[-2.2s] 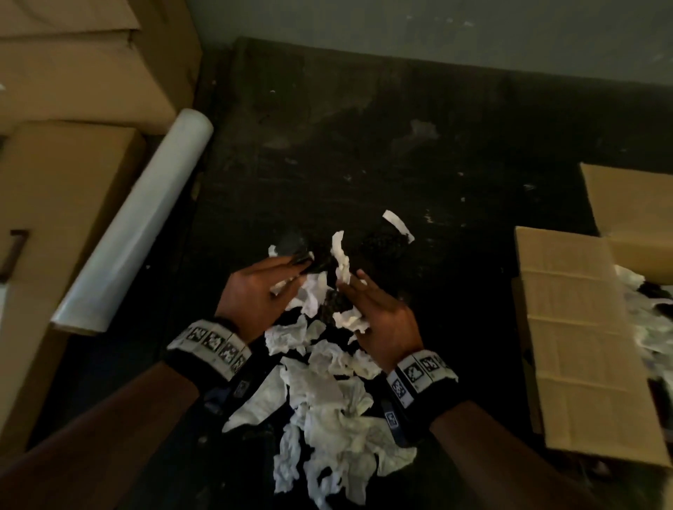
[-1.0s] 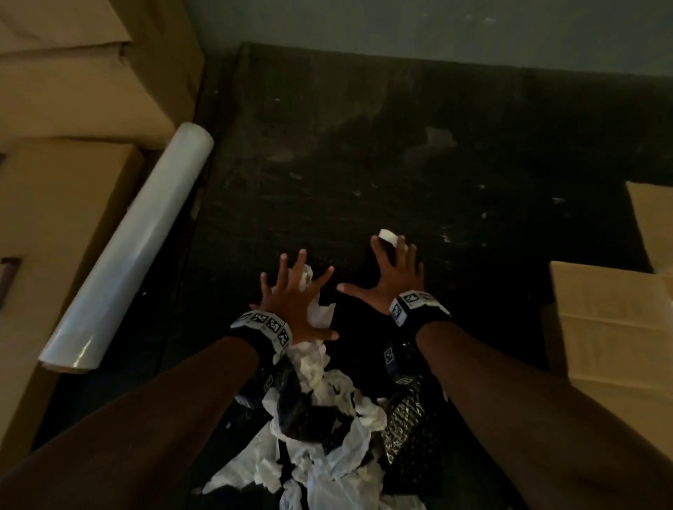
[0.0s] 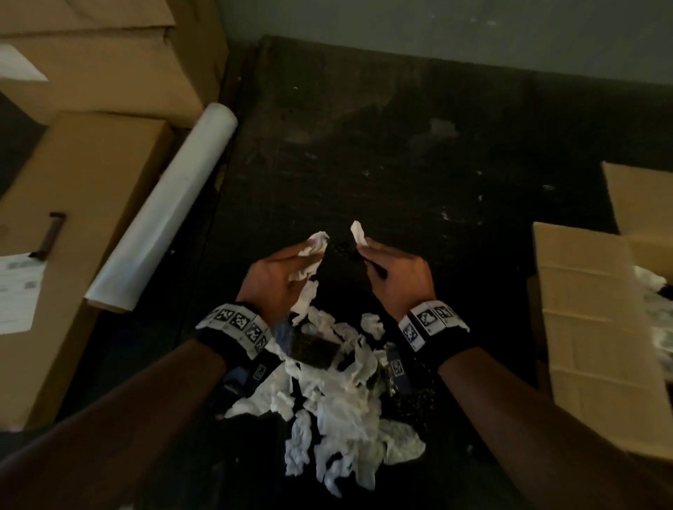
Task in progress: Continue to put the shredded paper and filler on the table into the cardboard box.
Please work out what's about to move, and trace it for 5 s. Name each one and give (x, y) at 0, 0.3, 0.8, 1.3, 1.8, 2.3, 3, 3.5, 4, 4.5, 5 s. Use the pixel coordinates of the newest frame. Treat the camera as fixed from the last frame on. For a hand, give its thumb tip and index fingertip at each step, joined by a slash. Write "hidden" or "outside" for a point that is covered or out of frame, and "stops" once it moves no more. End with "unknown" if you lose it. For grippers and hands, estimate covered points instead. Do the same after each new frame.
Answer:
bundle of white shredded paper and black filler: (331, 384) (333, 386) (328, 408) (328, 408) (323, 385) (326, 374) (327, 362) (393, 301) outside outside outside
left hand: (303, 273)/(319, 251) (315, 371)/(329, 345) (312, 438)/(286, 336) (315, 463)/(291, 336) (332, 446)/(320, 344) (310, 409)/(320, 356) (311, 408)/(318, 359) (376, 338)/(381, 289) outside outside outside
right hand: (367, 265)/(358, 245) (357, 392)/(346, 365) (362, 482)/(387, 370) (355, 497)/(354, 369) (338, 467)/(327, 356) (342, 413)/(329, 361) (344, 389)/(329, 353) (411, 345)/(411, 283) outside outside outside

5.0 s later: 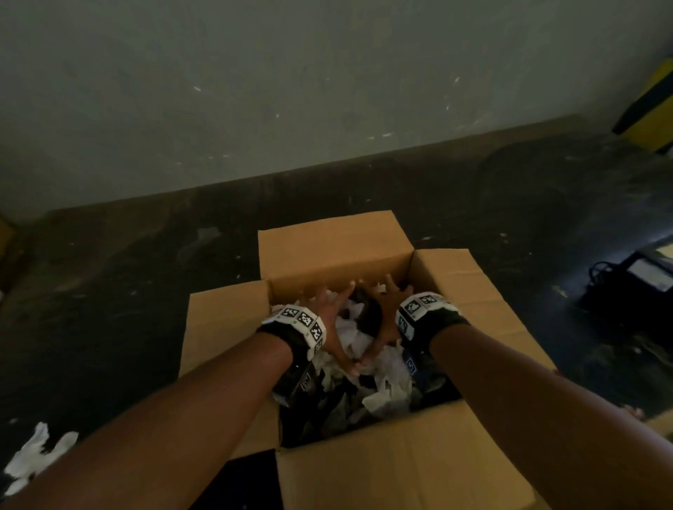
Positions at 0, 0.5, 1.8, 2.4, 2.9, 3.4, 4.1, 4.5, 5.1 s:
bundle of white shredded paper and black filler: (355, 326) (358, 328) (344, 351) stops
wad of crumpled white paper scraps: (37, 457) (37, 457) (37, 457) (34, 464) (59, 487) outside outside outside outside
small wad of white paper scraps: outside outside outside (87, 495) (97, 465) (17, 508) outside outside outside
left hand: (356, 372)/(353, 282) (363, 388)/(358, 295) outside outside/(58, 443) (46, 508)/(64, 459) outside outside outside outside
right hand: (365, 361)/(356, 277) (365, 374)/(353, 292) outside/(83, 482) outside/(46, 468) (92, 478)/(74, 465) outside outside outside outside

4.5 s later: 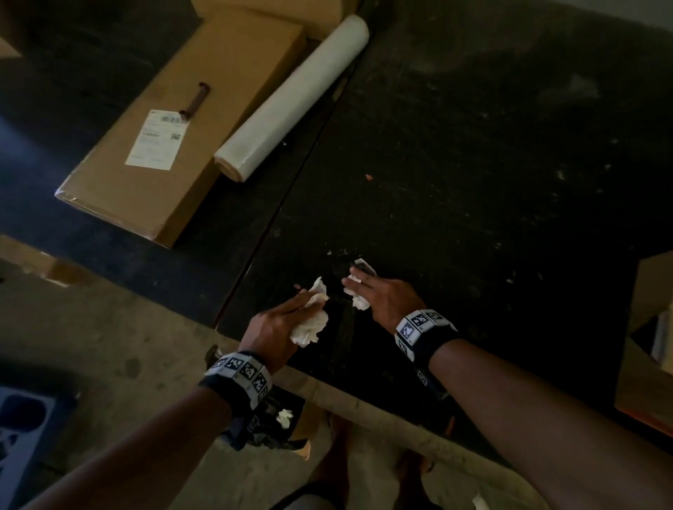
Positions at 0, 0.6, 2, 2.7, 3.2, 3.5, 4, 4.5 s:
brown Glodway cardboard box: (650, 342) (650, 342) (650, 342) (650, 342) (650, 342) (650, 342) (650, 342) outside
wad of crumpled white paper scraps: (310, 317) (347, 277) outside hidden hidden hidden hidden hidden
small wad of white paper scraps: (360, 287) (404, 252) outside hidden hidden hidden hidden hidden
left hand: (308, 337)/(322, 297) (346, 302)/(362, 259) outside outside outside outside outside outside
right hand: (374, 298)/(344, 278) (421, 270)/(389, 230) outside outside outside outside outside outside

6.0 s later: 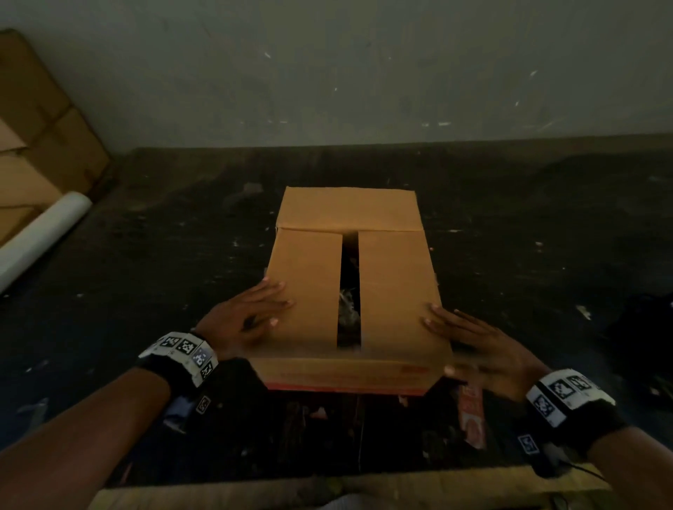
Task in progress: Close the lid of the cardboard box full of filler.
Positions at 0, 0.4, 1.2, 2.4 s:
brown Glodway cardboard box: (349, 310) (349, 300) (351, 300) (342, 325)
left hand: (279, 327)/(290, 297) (256, 266)/(252, 240) (311, 338)/(316, 298) (295, 335)/(262, 280)
right hand: (448, 368)/(428, 318) (425, 318)/(462, 257) (396, 222)/(420, 197) (396, 328)/(418, 279)

